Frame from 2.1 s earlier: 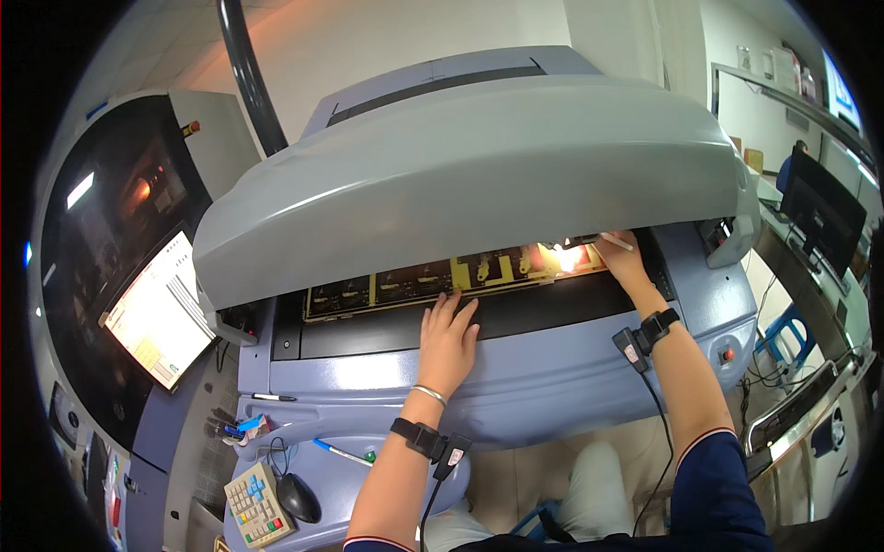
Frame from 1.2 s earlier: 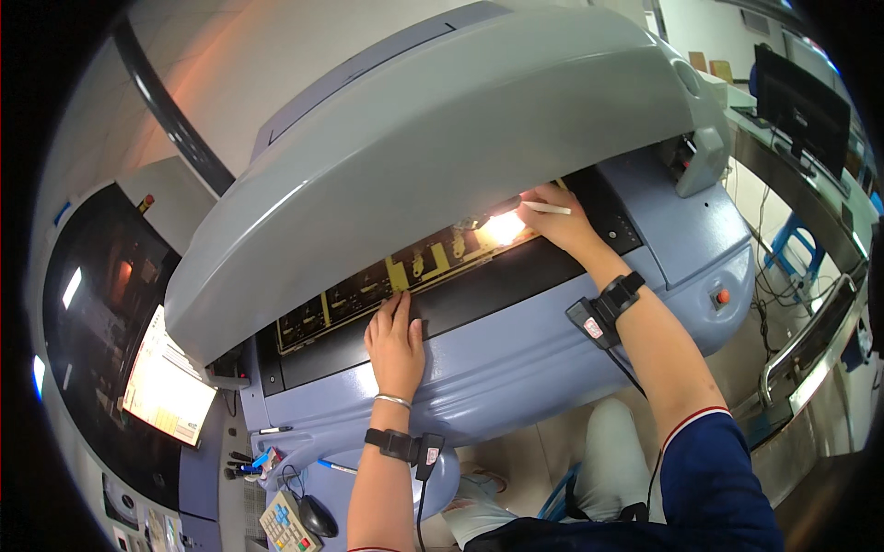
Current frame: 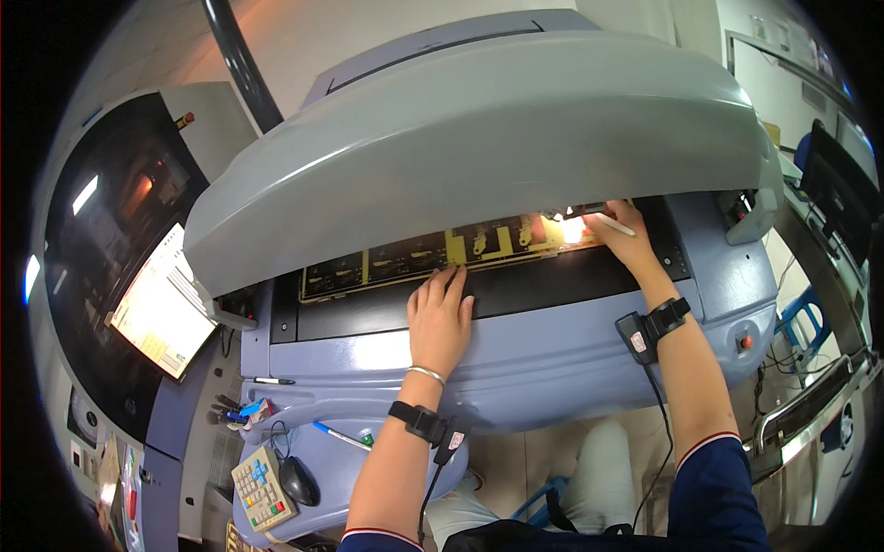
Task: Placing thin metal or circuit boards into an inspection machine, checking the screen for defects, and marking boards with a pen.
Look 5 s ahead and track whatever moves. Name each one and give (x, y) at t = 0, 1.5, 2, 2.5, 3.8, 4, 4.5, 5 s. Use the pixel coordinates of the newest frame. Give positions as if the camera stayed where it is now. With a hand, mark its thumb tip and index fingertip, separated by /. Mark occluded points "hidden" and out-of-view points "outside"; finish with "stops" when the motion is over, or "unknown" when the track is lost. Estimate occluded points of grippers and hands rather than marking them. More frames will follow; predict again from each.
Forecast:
white pen-shaped craft knife: (615, 225) (627, 215) (630, 218) (631, 215) stops
right hand: (588, 220)/(594, 206) (607, 210)/(609, 204) (606, 208)/(606, 202) (608, 208)/(608, 198) stops

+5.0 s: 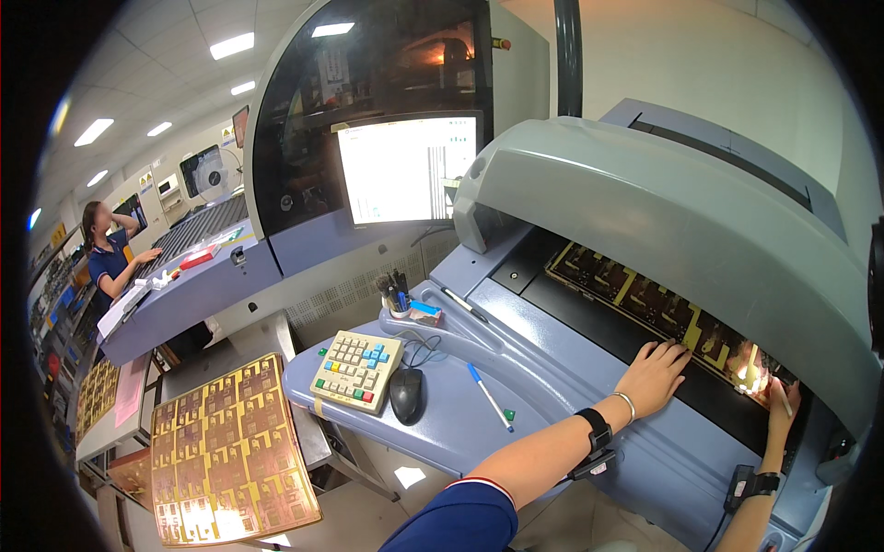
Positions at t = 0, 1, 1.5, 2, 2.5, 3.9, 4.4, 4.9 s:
white pen-shaped craft knife: (783, 399) (630, 506) (576, 508) (553, 506) (543, 482) (458, 409) (455, 416) (454, 415)
small gray blade packet: hidden hidden hidden hidden (414, 318) hidden (416, 310) (412, 299)
left hand: (681, 376)/(688, 351) (374, 365)/(379, 348) (328, 355)/(332, 354) (341, 366)/(349, 355) (543, 489)/(545, 478) (454, 414)/(464, 411) stops
right hand: (776, 381)/(781, 374) (646, 480)/(640, 473) (580, 466)/(571, 474) (568, 472)/(561, 474) (551, 469)/(552, 470) (451, 325)/(450, 322) (450, 317)/(451, 316) (446, 318)/(447, 316)

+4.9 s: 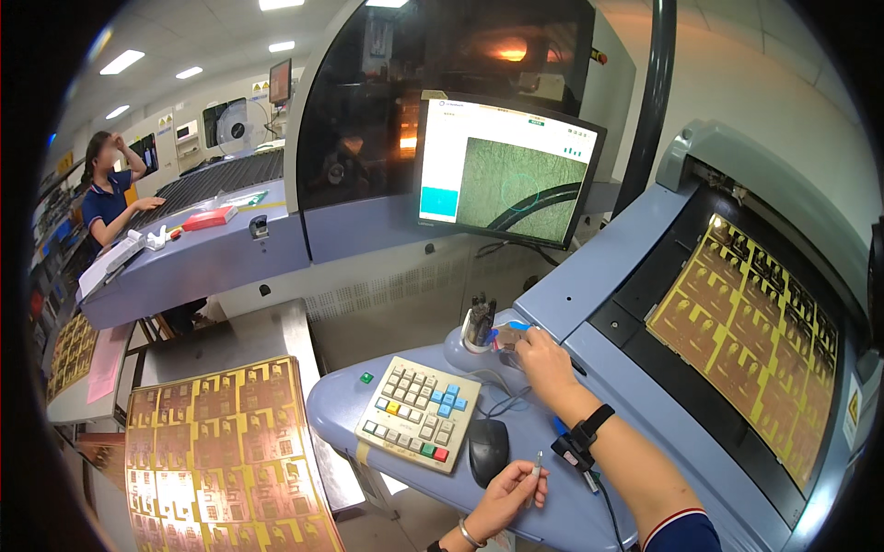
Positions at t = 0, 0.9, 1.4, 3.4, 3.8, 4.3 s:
white pen-shaped craft knife: (535, 473) (548, 465) (555, 460) (620, 535) stops
small gray blade packet: (508, 337) (505, 343) (518, 339) (561, 377) stops
right hand: (524, 355)/(524, 353) (517, 353)/(519, 348) (538, 343)/(541, 338) (663, 541)/(666, 531) (666, 537)/(670, 530) (665, 549)/(669, 537)

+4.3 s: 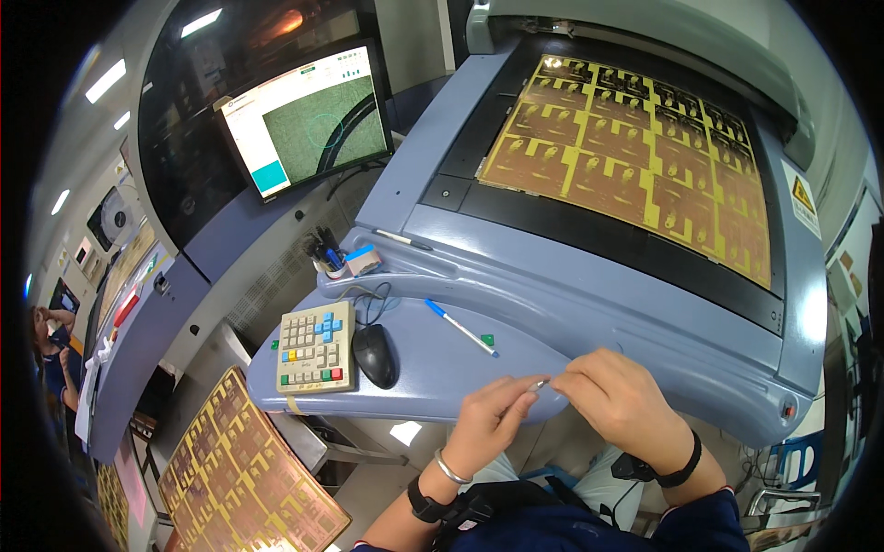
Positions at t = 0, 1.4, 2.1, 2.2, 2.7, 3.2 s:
white pen-shaped craft knife: (529, 391) (536, 409) (540, 416) (541, 416) (525, 419) (548, 401)
left hand: (531, 394)/(541, 378) (539, 411)/(558, 406) (544, 418)/(557, 413) (545, 418)/(558, 413) (536, 419)/(551, 416) (541, 420)/(557, 420)
right hand: (577, 398)/(569, 383) (572, 401)/(576, 394) (582, 412)/(578, 404) (581, 412)/(579, 403) (563, 414)/(561, 393) (544, 408)/(536, 400)

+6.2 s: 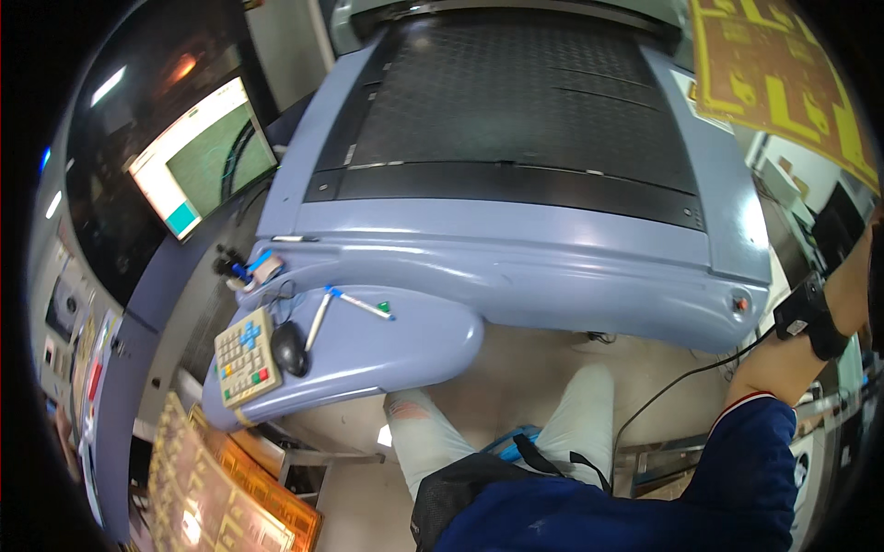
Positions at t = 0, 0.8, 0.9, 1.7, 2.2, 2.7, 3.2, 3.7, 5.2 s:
white pen-shaped craft knife: (318, 320) (318, 320) (318, 320) (318, 320) (318, 320) (318, 320) (318, 320) (318, 320) (354, 318)
copper and yellow circuit board: (207, 497) (457, 101) (465, 112) (557, 109) (544, 97) (528, 92) (501, 98) (490, 105) (490, 105)
left hand: outside (247, 257)/(245, 228) (278, 239)/(270, 216) (460, 180)/(469, 167) (517, 162)/(519, 151) (439, 154)/(440, 143) (391, 183)/(389, 160) (235, 317)/(236, 306) (217, 378)/(223, 373)

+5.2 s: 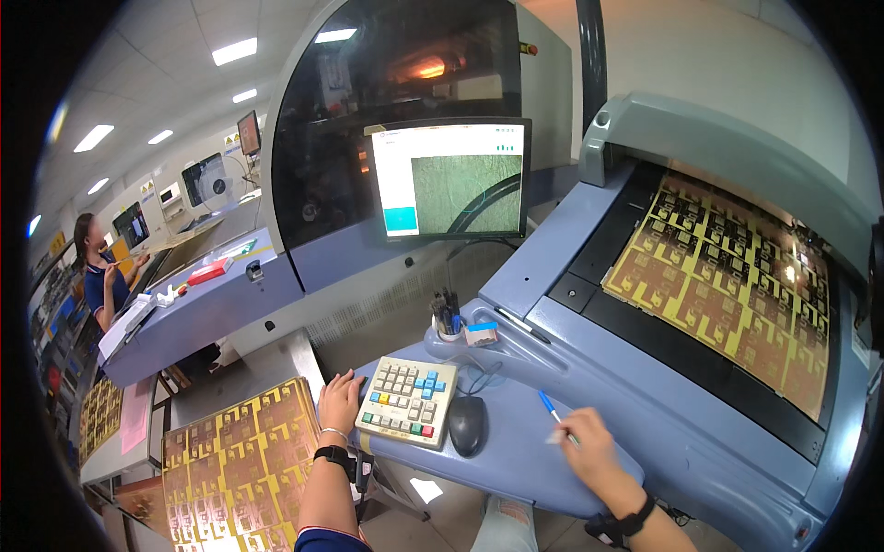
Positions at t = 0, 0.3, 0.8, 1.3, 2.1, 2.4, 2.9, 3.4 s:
white pen-shaped craft knife: (564, 436) (645, 448) (626, 464) (711, 408) (849, 289) (837, 283) (813, 259) (812, 252)
left hand: (356, 381)/(362, 377) (354, 382)/(359, 378) (352, 382)/(359, 378) (350, 383)/(355, 380) (333, 385)/(335, 380) (369, 399)/(374, 385) (631, 406)/(638, 392) (674, 359)/(684, 334)
right hand: (562, 435)/(564, 430) (618, 445)/(621, 446) (609, 454)/(604, 451) (698, 403)/(699, 394) (843, 278)/(839, 276) (829, 272)/(827, 272) (808, 256)/(806, 255) (809, 265)/(813, 266)

